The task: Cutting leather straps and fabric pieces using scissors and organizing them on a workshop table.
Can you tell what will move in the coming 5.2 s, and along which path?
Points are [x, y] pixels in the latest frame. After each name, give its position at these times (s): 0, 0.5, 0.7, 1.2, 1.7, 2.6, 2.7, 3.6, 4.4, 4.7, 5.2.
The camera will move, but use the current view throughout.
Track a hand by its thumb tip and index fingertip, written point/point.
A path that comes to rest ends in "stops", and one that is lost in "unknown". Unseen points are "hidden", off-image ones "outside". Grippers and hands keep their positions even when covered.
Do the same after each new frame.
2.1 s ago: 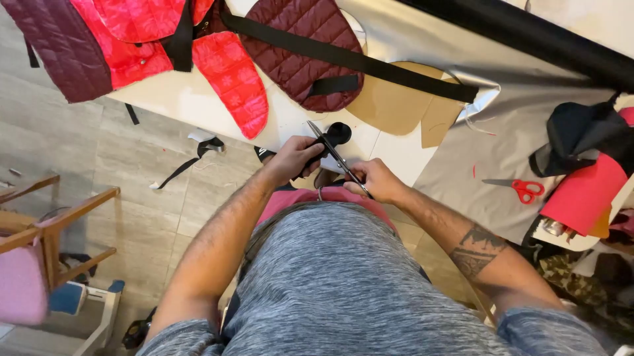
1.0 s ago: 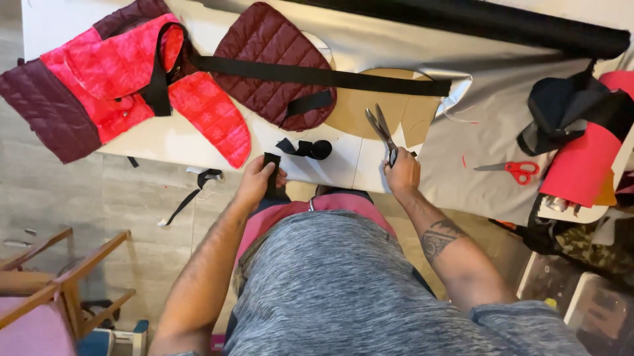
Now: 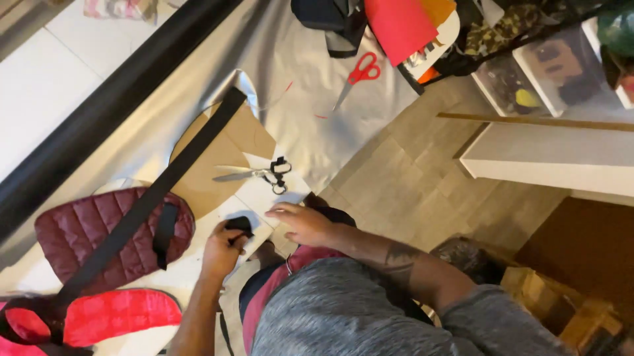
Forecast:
roll of black webbing: [239, 226] [308, 154] [302, 146] [328, 149] [330, 134] [229, 139] [197, 132] stops
long black webbing strap: [144, 206] [144, 206] [144, 206] [144, 206] [144, 206] [144, 206] [144, 206] [92, 265] outside outside outside
short black webbing strip: [165, 229] [165, 229] [165, 229] [165, 229] [165, 229] [165, 229] [165, 229] hidden outside hidden outside
short black webbing piece: [262, 219] [302, 175] [299, 172] [310, 189] [306, 179] [273, 302] [260, 327] outside outside outside outside
left hand: [248, 239]/[246, 233] [313, 173]/[317, 171] [315, 164]/[314, 159] [319, 189]/[317, 186] [314, 177]/[311, 173] [279, 301]/[259, 297] [265, 325]/[246, 320] outside outside outside outside
right hand: [287, 235]/[265, 214] [312, 170]/[300, 148] [306, 160]/[301, 138] [327, 167]/[325, 143] [336, 150]/[330, 121] [236, 155]/[207, 134] [206, 209]/[180, 201] [40, 340]/outside unknown

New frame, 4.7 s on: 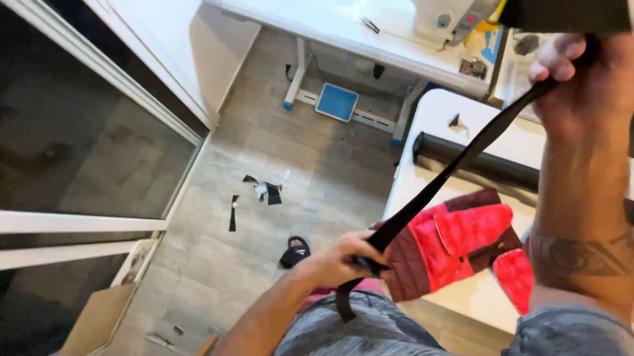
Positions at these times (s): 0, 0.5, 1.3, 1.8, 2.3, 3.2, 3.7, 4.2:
long black webbing strap: [461, 163] [382, 171] [527, 131] [508, 167] [503, 163] stops
short black webbing strip: [565, 15] [513, 172] [569, 131] [502, 182] hidden hidden hidden hidden
short black webbing piece: [367, 263] [266, 142] [537, 105] [495, 135] [495, 135] [495, 135] [497, 142] [512, 132]
black and red torch lighter: hidden hidden hidden [574, 55] [561, 59] [595, 82] [519, 144] [520, 141]
left hand: [385, 276]/[386, 268] [279, 147]/[272, 150] [549, 105]/[547, 114] [527, 124]/[522, 123] [548, 83]/[574, 82] [563, 102]/[572, 100] [496, 143]/[506, 135] [518, 135]/[510, 129]
right hand: [609, 17]/[586, 31] [509, 160]/[503, 162] [567, 115]/[562, 110] [500, 179]/[498, 190] [505, 150]/[506, 156] [496, 135]/[497, 138] [486, 159]/[484, 168] [481, 159]/[485, 163]

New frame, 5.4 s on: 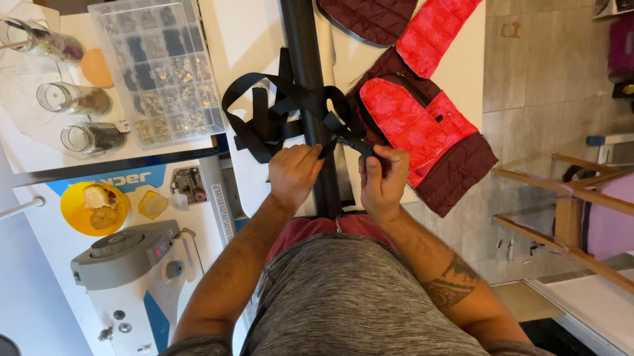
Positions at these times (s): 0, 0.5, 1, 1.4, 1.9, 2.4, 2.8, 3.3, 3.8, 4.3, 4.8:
short black webbing piece: [326, 149] [323, 151] [325, 151] [325, 151] [315, 142] [325, 152] [326, 145] [324, 160] [326, 159] [326, 161] [309, 154]
black and red torch lighter: [363, 149] [361, 150] [362, 148] [364, 148] [429, 154] [404, 143] [386, 164] [367, 184] [366, 193] [361, 201] [371, 192]
left hand: [324, 153]/[320, 150] [322, 155]/[317, 151] [321, 155]/[318, 151] [324, 153]/[320, 152] [318, 150]/[322, 149] [335, 163]/[341, 150] [309, 157]/[330, 130] [313, 157]/[317, 153] [308, 158]/[315, 155] [310, 159]/[316, 158] [310, 150]/[304, 146]
right hand: [374, 158]/[372, 151] [372, 159]/[370, 148] [373, 157]/[372, 146] [381, 155]/[377, 145] [429, 166]/[423, 142] [403, 148]/[388, 130] [416, 154]/[369, 155] [377, 195]/[359, 181] [378, 197]/[357, 187] [373, 206]/[355, 196] [386, 202]/[361, 183]

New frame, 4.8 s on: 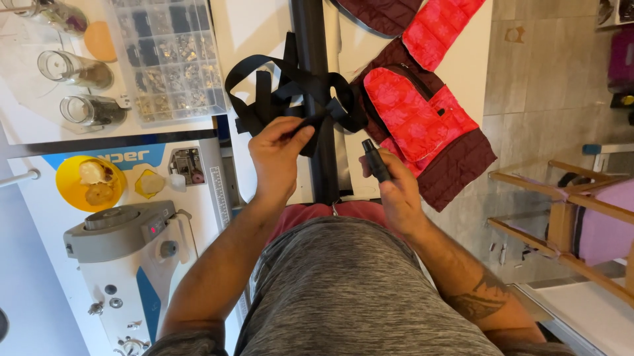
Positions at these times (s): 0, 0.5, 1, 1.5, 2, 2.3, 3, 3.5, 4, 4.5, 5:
short black webbing piece: [312, 133] [321, 123] [324, 125] [327, 127] [326, 128] [326, 129] [326, 129] [326, 130] [243, 35] [254, 14] [254, 14]
black and red torch lighter: [375, 161] [347, 180] [345, 182] [361, 162] [359, 164] [359, 164] [349, 173] [353, 169] [378, 174] [382, 189] [347, 177]
left hand: [314, 128]/[308, 124] [319, 125]/[313, 126] [320, 129]/[309, 131] [324, 132]/[313, 136] [325, 134]/[312, 136] [325, 134]/[313, 137] [324, 136]/[312, 137] [323, 136]/[311, 139] [243, 47]/[236, 43] [265, 71]/[260, 74] [290, 108]/[287, 109]
right hand: [387, 181]/[363, 163] [338, 195]/[347, 184] [337, 194]/[348, 182] [355, 172]/[363, 163] [353, 175]/[361, 163] [353, 175]/[361, 163] [342, 186]/[352, 173] [346, 182]/[356, 170] [367, 184]/[379, 186] [371, 198]/[378, 194] [339, 186]/[349, 177]

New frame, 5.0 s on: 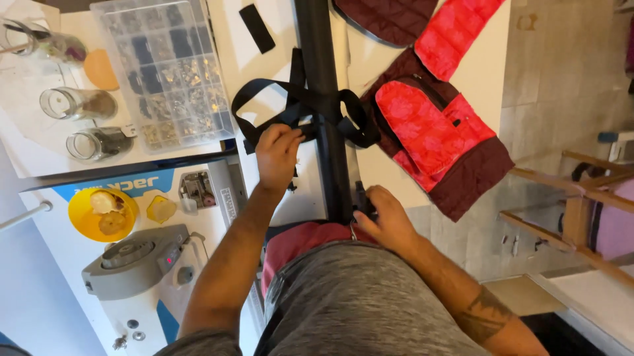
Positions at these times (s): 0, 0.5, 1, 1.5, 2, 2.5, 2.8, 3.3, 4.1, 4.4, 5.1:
short black webbing piece: [302, 132] [349, 186] [357, 198] [356, 204] [351, 203] [351, 190] [352, 186] [312, 176] [319, 191] stops
black and red torch lighter: [363, 201] [355, 199] [364, 198] [363, 196] [357, 207] [375, 177] [382, 169] [354, 220] [363, 204] [364, 204] [355, 213]
left hand: [301, 132]/[299, 134] [326, 167]/[327, 174] [331, 173]/[333, 180] [331, 177]/[333, 182] [328, 177]/[330, 181] [348, 169]/[341, 168] [346, 183]/[341, 182] [315, 166]/[305, 165] [322, 171]/[312, 179] stops
right hand: [355, 211]/[364, 200] [352, 207]/[359, 201] [359, 205]/[366, 201] [358, 203]/[366, 197] [350, 216]/[359, 205] [343, 192]/[361, 192] [351, 179]/[370, 181] [348, 234]/[356, 218] [357, 217]/[366, 207] [358, 216]/[366, 205] [353, 229]/[359, 210]

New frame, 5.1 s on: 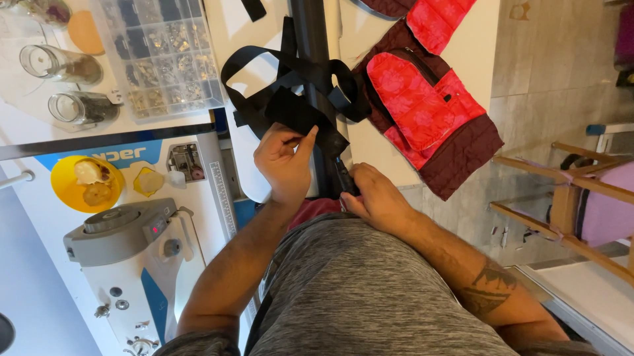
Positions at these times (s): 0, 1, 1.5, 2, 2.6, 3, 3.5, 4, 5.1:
short black webbing piece: [307, 121] [293, 124] outside outside outside outside outside hidden hidden
short black webbing piece: hidden hidden [267, 112] [267, 112] [265, 104] [275, 122] [306, 138] stops
black and red torch lighter: [346, 178] [354, 172] [378, 181] [384, 190] [364, 186] [355, 187] [330, 181] [330, 179] [342, 173]
left hand: [314, 128]/[304, 135] [302, 127]/[291, 132] outside outside [272, 122]/[268, 117] [278, 128]/[281, 123] [302, 134]/[303, 136] [304, 133]/[306, 134] [305, 137]/[308, 135]
right hand: [344, 194]/[350, 176] [348, 186]/[356, 172] [368, 191]/[376, 189] [376, 198]/[382, 194] [356, 198]/[366, 185] [349, 203]/[356, 191] [325, 196]/[333, 179] [328, 197]/[334, 182] [335, 188]/[342, 176]

